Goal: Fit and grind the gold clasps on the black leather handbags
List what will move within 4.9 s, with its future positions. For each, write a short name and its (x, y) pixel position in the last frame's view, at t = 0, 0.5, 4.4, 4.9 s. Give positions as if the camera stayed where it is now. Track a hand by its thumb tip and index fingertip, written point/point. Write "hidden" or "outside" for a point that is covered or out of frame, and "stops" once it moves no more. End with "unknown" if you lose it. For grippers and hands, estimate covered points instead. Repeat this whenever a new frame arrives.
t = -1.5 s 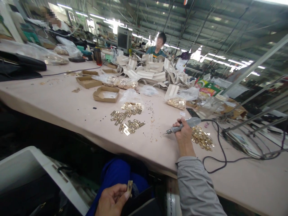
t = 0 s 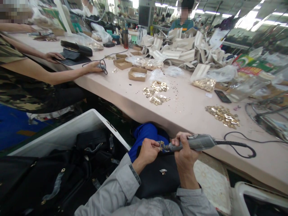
grey corded electric screwdriver: (193, 143) (181, 144) (229, 139) (221, 134)
right hand: (182, 134)/(183, 138) (162, 141)/(166, 144) (226, 131)/(227, 135) (223, 126)/(228, 131)

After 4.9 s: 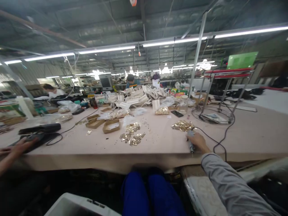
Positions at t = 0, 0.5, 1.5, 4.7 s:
black leather handbag: hidden (165, 214) (177, 194) hidden
right hand: (187, 136)/(192, 137) (192, 210)/(176, 167) (179, 181)/(174, 180) (173, 136)/(173, 137)

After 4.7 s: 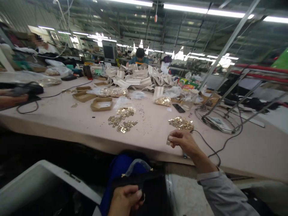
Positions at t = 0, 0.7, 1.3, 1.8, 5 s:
gold rectangular clasp: (170, 140) (148, 194) (144, 198) (144, 204) hidden
right hand: (169, 138)/(169, 137) (149, 194)/(151, 193) (146, 198)/(146, 202) (145, 202)/(147, 212) unknown

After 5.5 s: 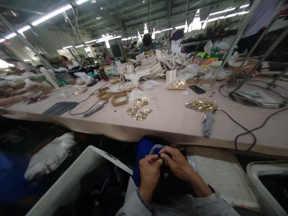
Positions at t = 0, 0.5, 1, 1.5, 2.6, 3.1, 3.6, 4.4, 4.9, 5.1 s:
black leather handbag: (167, 179) (164, 177) (164, 176) (166, 178) (165, 178) (165, 178) (165, 176) (163, 163) (161, 166) (160, 168)
gold rectangular clasp: hidden hidden (160, 156) (161, 157) (161, 158) (162, 158) (160, 156) (157, 154) (154, 153) (153, 152)
left hand: (163, 157)/(163, 158) (161, 155)/(163, 158) (160, 156)/(163, 161) (161, 156)/(165, 161) (160, 156)/(164, 161) (162, 162)/(165, 159) (161, 158)/(164, 157) (156, 154)/(162, 158) unknown
right hand: (162, 154)/(162, 158) (162, 154)/(160, 157) (162, 155)/(160, 158) (163, 156)/(161, 157) (162, 157)/(161, 159) (163, 154)/(162, 156) (160, 151)/(162, 156) (155, 137)/(160, 145) (135, 116)/(135, 115) (135, 118)/(136, 117)

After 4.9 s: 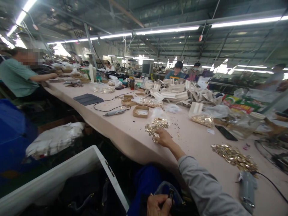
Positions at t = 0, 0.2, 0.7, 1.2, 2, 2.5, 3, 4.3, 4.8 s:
gold rectangular clasp: (171, 198) (170, 196) (167, 192) (173, 198) (172, 198) (174, 199) (176, 204) (176, 209) (175, 210)
gold clasp backing plate: hidden hidden (165, 151) (175, 197) (173, 197) (174, 198) (176, 203) (177, 209) (176, 210)
right hand: (156, 138)/(156, 136) (154, 139)/(156, 139) (166, 149)/(167, 149) (177, 193)/(175, 192) (174, 190)/(173, 191) (178, 200)/(171, 192) (180, 204)/(172, 198) (179, 203)/(172, 201) (177, 203)/(170, 201)

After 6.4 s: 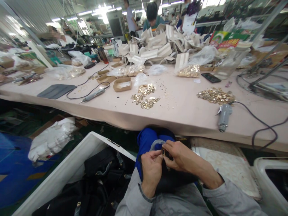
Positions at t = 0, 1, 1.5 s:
right hand: (167, 157)/(166, 155) (164, 151)/(167, 156) (163, 148)/(166, 154)

